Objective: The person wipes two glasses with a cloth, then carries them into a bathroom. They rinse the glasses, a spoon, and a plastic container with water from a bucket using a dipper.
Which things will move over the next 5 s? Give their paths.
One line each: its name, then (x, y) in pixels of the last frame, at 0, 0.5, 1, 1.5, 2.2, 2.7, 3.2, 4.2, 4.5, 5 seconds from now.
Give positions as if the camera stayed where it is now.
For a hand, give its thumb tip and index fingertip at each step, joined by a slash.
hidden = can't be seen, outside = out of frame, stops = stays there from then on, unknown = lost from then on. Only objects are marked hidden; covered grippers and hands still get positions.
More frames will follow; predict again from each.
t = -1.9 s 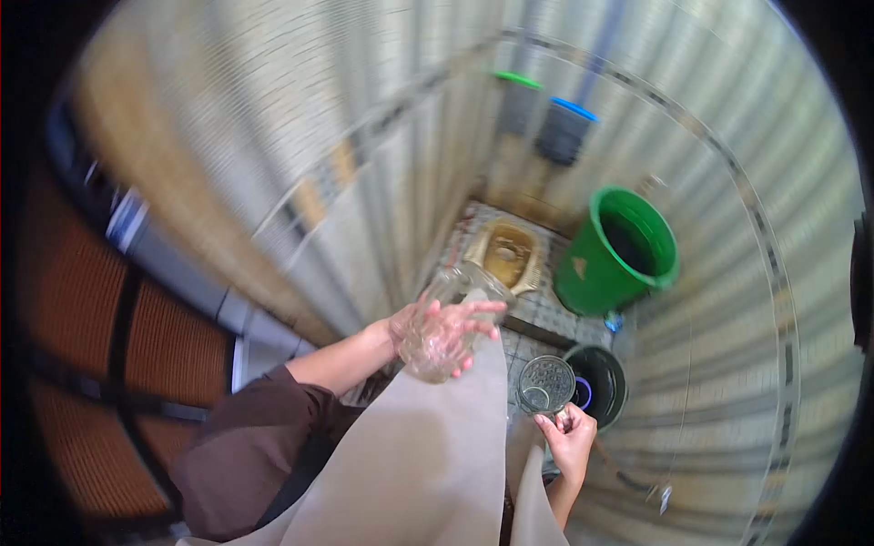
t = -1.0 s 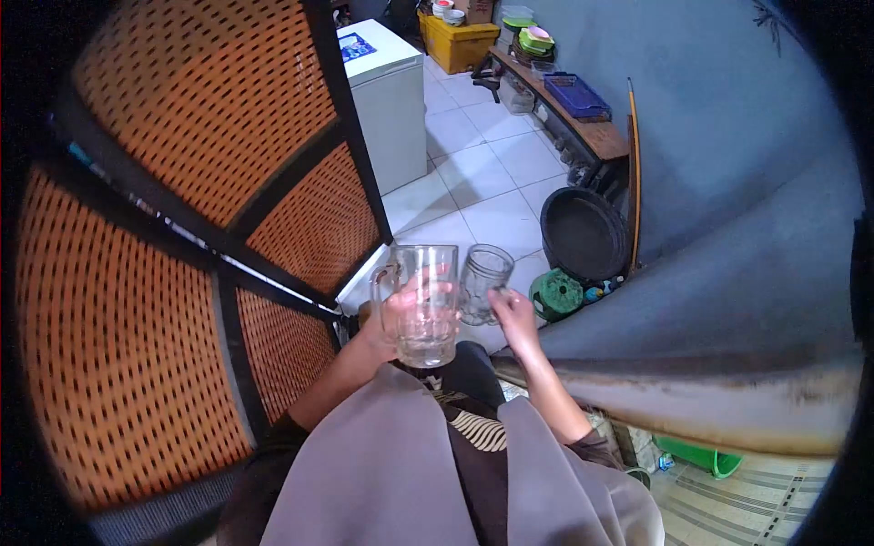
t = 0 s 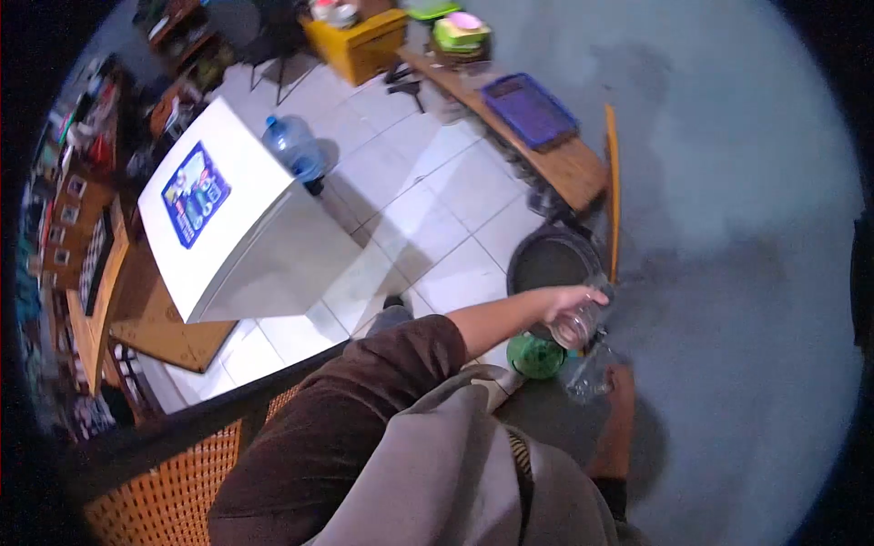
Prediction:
plain clear glass mug: (582, 315) (529, 206) (467, 76) (350, 59) (300, 53) (268, 25) (236, 34) (170, 58) (148, 85) (126, 104)
patterned glass mug: (591, 373) (559, 253) (481, 60) (369, 53) (314, 39) (281, 13) (246, 24) (176, 50) (153, 78) (133, 94)
left hand: (607, 298)/(596, 319) (541, 195)/(542, 209) (471, 80)/(457, 67) (357, 56)/(368, 56) (320, 35)/(318, 39) (289, 10)/(281, 19) (244, 24)/(243, 30) (172, 55)/(175, 53) (151, 82)/(154, 79) (130, 98)/(133, 96)
right hand: (614, 366)/(612, 374) (564, 261)/(553, 258) (478, 88)/(474, 75) (378, 64)/(375, 67) (321, 38)/(326, 42) (288, 14)/(286, 17) (249, 6)/(246, 8) (186, 39)/(185, 43) (152, 72)/(154, 74) (136, 85)/(136, 87)

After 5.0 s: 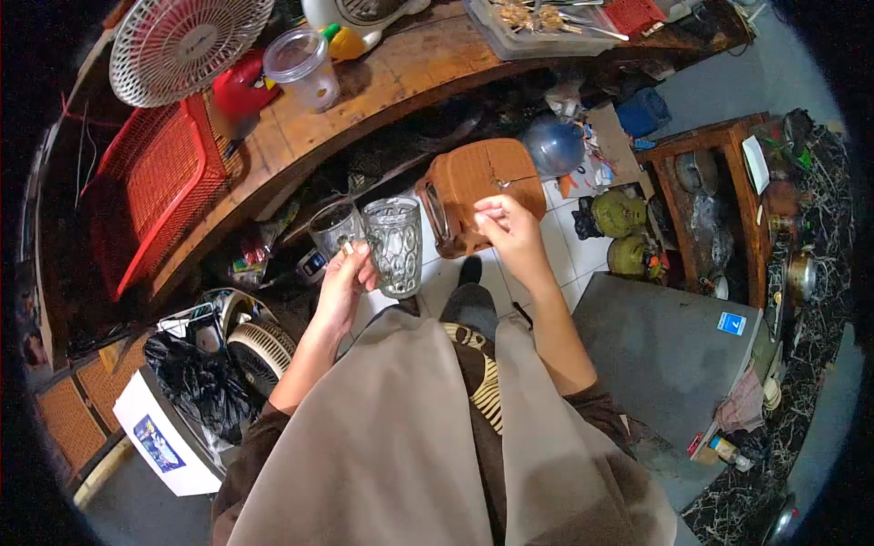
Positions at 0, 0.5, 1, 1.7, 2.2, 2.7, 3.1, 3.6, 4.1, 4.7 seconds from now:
plain clear glass mug: (337, 232) (373, 199) (306, 253) (305, 271) (304, 283) (333, 254) (350, 243) (375, 244) (370, 239) (380, 249)
patterned glass mug: (395, 246) (433, 203) (348, 226) (326, 234) (340, 253) (377, 229) (394, 218) (411, 214) (420, 220) (434, 234)
clear lidded plastic cup with yellow spots: (303, 68) (303, 68) (302, 69) (279, 86) (294, 73) (301, 78) stops
left hand: (363, 243)/(364, 260) (393, 205)/(402, 217) (325, 255)/(343, 263) (319, 283)/(332, 286) (330, 287)/(346, 291) (367, 263)/(377, 267) (383, 252)/(397, 258) (409, 246)/(425, 244) (412, 255)/(426, 249) (423, 278)/(433, 269)
right hand: (478, 218)/(478, 209) (506, 174)/(504, 169) (336, 106)/(346, 78) (233, 280)/(194, 298) (302, 108)/(331, 57) (367, 113)/(376, 77) (561, 45)/(569, 47) (462, 204)/(450, 167) (440, 268)/(416, 227) (443, 288)/(423, 235)

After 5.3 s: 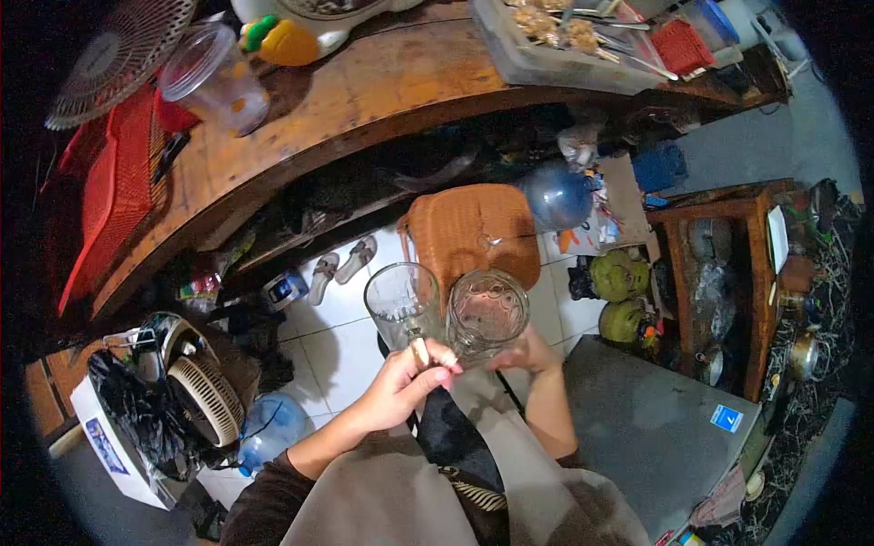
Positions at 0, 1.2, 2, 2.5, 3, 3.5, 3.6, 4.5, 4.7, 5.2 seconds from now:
plain clear glass mug: (404, 306) (515, 196) (353, 256) (259, 410) (249, 438) (249, 417) (249, 413) (390, 300) (445, 285) (481, 258)
patterned glass mug: (486, 315) (574, 191) (424, 236) (285, 363) (270, 400) (277, 385) (278, 380) (437, 280) (489, 276) (527, 261)
red and white checked cloth: hidden hidden hidden hidden (121, 172) (142, 159) (130, 174) (515, 219) (515, 255) (554, 266)
clear plastic cutlery box: (567, 38) (546, 15) stops
left hand: (445, 370)/(451, 369) (567, 235)/(567, 240) (401, 285)/(416, 286) (271, 419)/(284, 410) (254, 449)/(268, 441) (257, 428)/(271, 420) (262, 422)/(277, 415) (392, 299)/(413, 305) (447, 292)/(468, 301) (495, 290)/(514, 285)
right hand: (485, 365)/(480, 292) (599, 69)/(641, 49) (464, 271)/(424, 214) (193, 275)/(190, 276) (120, 224)/(117, 254) (152, 154)/(158, 147) (138, 155)/(144, 159) (558, 267)/(522, 265) (513, 266)/(514, 248) (547, 260)/(553, 221)

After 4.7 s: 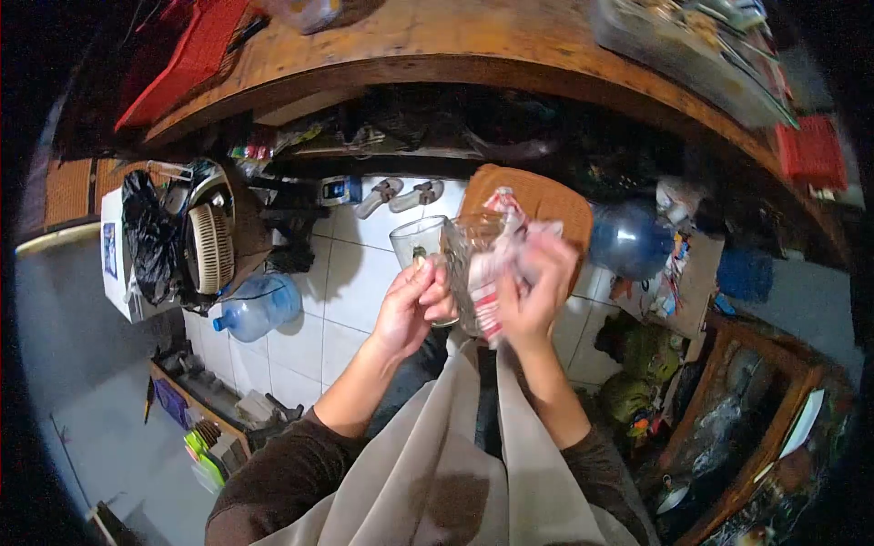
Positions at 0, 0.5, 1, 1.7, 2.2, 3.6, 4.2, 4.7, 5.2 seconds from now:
plain clear glass mug: (421, 250) (459, 239) (410, 219) (455, 227) (488, 273) (480, 261) (456, 229) (476, 226) (478, 294)
patterned glass mug: (472, 266) (512, 272) (480, 260) (509, 305) (477, 337) (475, 331) (509, 288) (466, 341) (354, 349)
red and white checked cloth: (508, 259) (537, 295) (471, 325) (564, 342) (488, 347) (511, 365) (523, 337) (523, 369) (490, 317)
left hand: (419, 258)/(436, 279) (455, 282)/(481, 289) (451, 317)/(411, 295) (453, 337)/(425, 308) (435, 332)/(440, 327) (446, 345)/(430, 315) (458, 278)/(447, 269) (479, 269)/(454, 282) (413, 292)/(418, 317)
right hand: (504, 271)/(519, 253) (535, 284)/(577, 247) (458, 331)/(491, 296) (599, 342)/(578, 317) (467, 349)/(453, 343) (484, 378)/(488, 339) (443, 328)/(471, 307) (539, 310)/(543, 287) (455, 320)/(483, 291)

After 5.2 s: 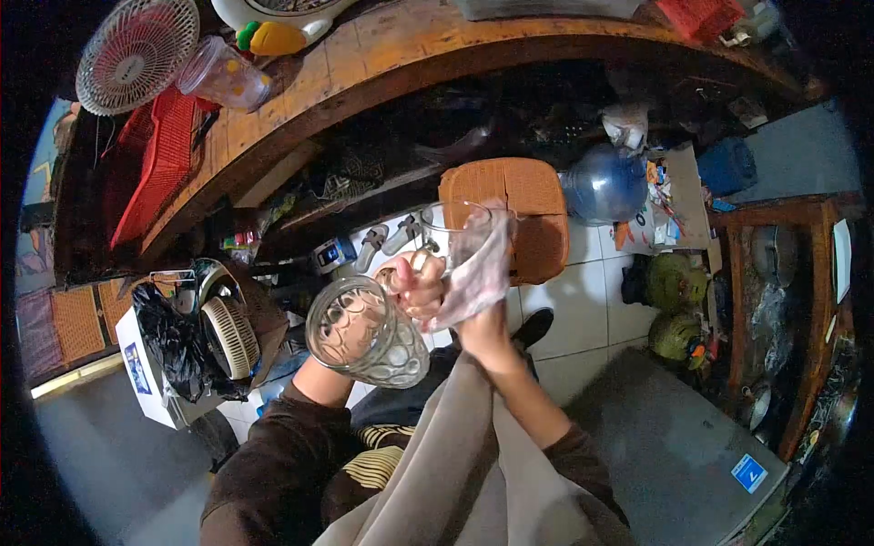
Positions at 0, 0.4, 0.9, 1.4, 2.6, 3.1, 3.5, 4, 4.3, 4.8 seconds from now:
plain clear glass mug: (455, 246) (458, 235) (488, 277) (470, 271) (440, 259) (416, 261) (436, 266) (470, 267) (515, 241) (649, 298)
patterned glass mug: (366, 333) (347, 328) (363, 351) (455, 364) (430, 341) (425, 354) (412, 345) (389, 342) (411, 338) (595, 340)
red and white checked cloth: (478, 268) (495, 277) (503, 342) (564, 248) (531, 327) (469, 248) (559, 282) (517, 293) (572, 298) (663, 352)
left hand: (396, 259)/(416, 291) (364, 253)/(391, 283) (387, 274)/(404, 306) (489, 331)/(456, 319) (443, 317)/(431, 303) (440, 323)/(425, 308) (430, 314)/(400, 300) (390, 280)/(403, 288) (447, 287)/(445, 299) (619, 282)/(601, 302)
right hand: (452, 286)/(466, 251) (443, 310)/(470, 263) (475, 277)/(478, 261) (552, 279)/(559, 286) (524, 344)/(501, 304) (462, 306)/(449, 280) (553, 282)/(562, 264) (468, 287)/(497, 233) (465, 316)/(477, 276) (665, 389)/(684, 354)

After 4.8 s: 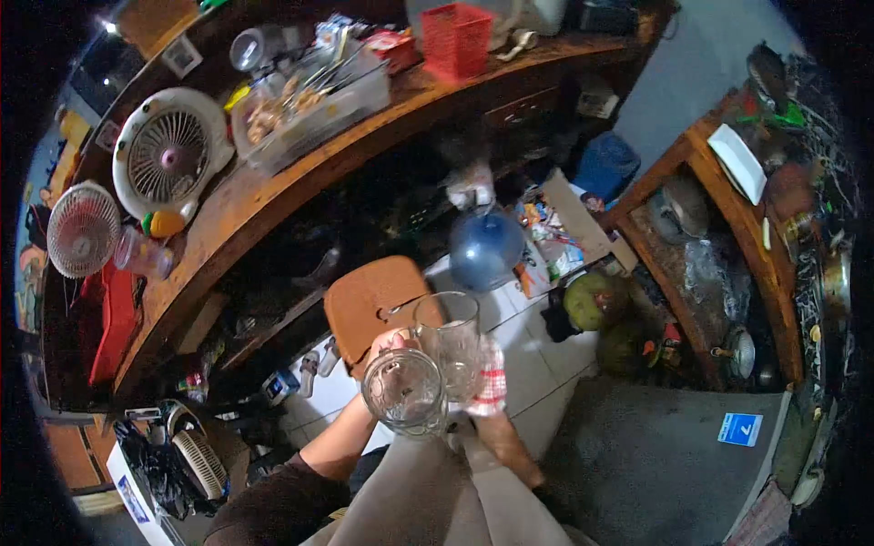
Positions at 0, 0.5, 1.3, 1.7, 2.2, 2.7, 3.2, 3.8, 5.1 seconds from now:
plain clear glass mug: (451, 339) (648, 293) (665, 123) (675, 96) (655, 48) outside outside (571, 4) hidden
patterned glass mug: (406, 390) (655, 361) (659, 172) (684, 144) (681, 94) (632, 1) outside hidden hidden
red and white checked cloth: (486, 379) (679, 392) (665, 190) (725, 144) (700, 99) (656, 5) outside (619, 21) (647, 117)
left hand: (402, 337)/(405, 359) (639, 301)/(635, 329) (668, 142)/(649, 136) (680, 106)/(667, 114) (667, 77)/(661, 66) outside outside (560, 9)/(559, 18) (643, 98)/(630, 109)
right hand: (504, 413)/(521, 372) (685, 395)/(681, 365) (649, 165)/(631, 174) (727, 154)/(720, 145) (705, 106)/(700, 99) (652, 14)/(648, 6) (608, 3)/(605, 2) (597, 0)/(596, 2) (662, 89)/(638, 97)

